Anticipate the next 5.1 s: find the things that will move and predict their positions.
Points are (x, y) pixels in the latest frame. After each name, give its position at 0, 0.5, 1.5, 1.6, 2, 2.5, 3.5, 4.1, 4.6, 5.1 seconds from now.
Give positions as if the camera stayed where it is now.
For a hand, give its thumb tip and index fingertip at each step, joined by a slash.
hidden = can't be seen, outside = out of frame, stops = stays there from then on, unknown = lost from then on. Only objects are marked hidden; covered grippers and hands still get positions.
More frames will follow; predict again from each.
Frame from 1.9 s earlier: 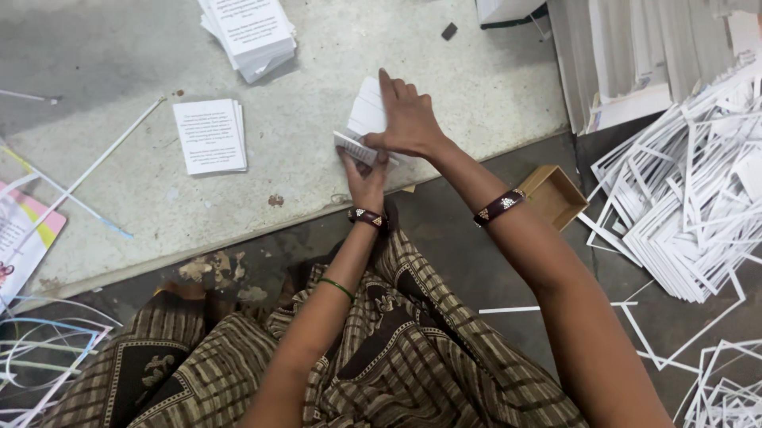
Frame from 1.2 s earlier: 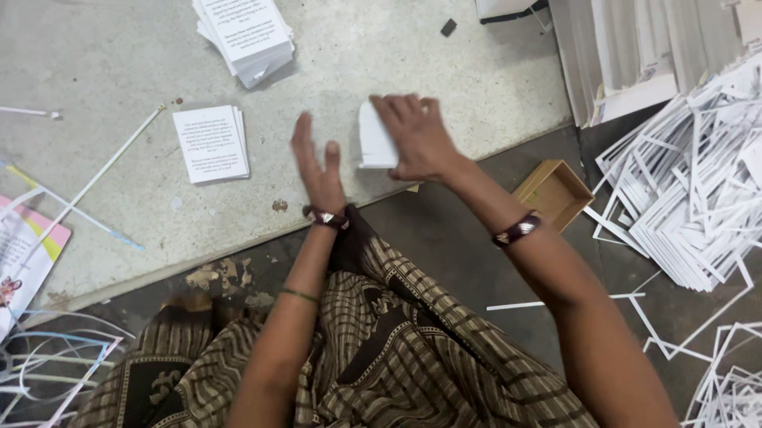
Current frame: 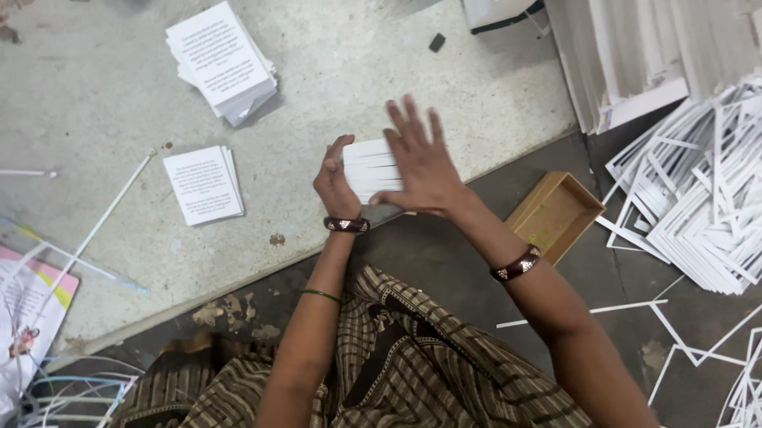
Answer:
thick stack of white printed cards: (374, 170) (381, 157) (371, 203) (344, 201) (316, 206) (385, 214) (408, 232) (399, 231) (425, 256) (407, 216)
left hand: (329, 162)/(348, 140) (303, 179)/(270, 157) (353, 235)/(363, 211) (328, 233)/(335, 210) (300, 245)/(309, 215) (357, 243)/(369, 212) (364, 243)/(390, 221) (354, 248)/(386, 221) (388, 280)/(402, 190) (384, 235)/(374, 170)
right hand: (378, 200)/(392, 129) (379, 184)/(374, 115) (422, 133)/(426, 115) (414, 94)/(424, 64) (460, 102)/(457, 85) (539, 228)/(536, 222) (441, 242)/(439, 223) (433, 232)/(424, 223) (495, 164)/(458, 150) (456, 269)/(430, 258)

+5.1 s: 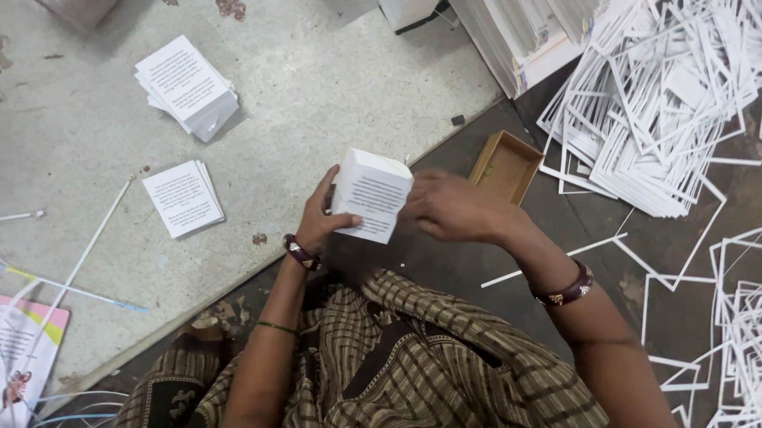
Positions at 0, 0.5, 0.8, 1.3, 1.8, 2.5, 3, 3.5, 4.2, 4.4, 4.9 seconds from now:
thick stack of white printed cards: (373, 195) (334, 144) (347, 9) outside stops
thin stack of white printed cards: (183, 199) (183, 199) (183, 199) (183, 199) (183, 199) (174, 167) (191, 81) (200, 130) (240, 194) (246, 195) (251, 202)
uneven stack of white printed cards: (186, 87) (186, 87) (186, 87) (186, 87) (186, 87) (186, 87) (196, 105) (203, 141) (241, 174) (243, 172) (254, 173)
left hand: (357, 220)/(338, 168) (326, 168)/(330, 152) (343, 6)/(341, 19) (341, 27)/(317, 21) (184, 190)/(166, 195) (202, 174)/(173, 165) (214, 99)/(189, 114) (218, 149)/(214, 142) (248, 164)/(222, 142) (247, 163)/(227, 144) (210, 173)/(194, 138)
right hand: (422, 224)/(397, 219) (414, 164)/(407, 148) (386, 217)/(399, 174) (398, 215)/(405, 176) (271, 187)/(264, 162) (197, 152)/(205, 126) (203, 70)/(222, 51) (204, 141)/(228, 121) (282, 189)/(242, 152) (266, 200)/(245, 139) (289, 144)/(284, 116)

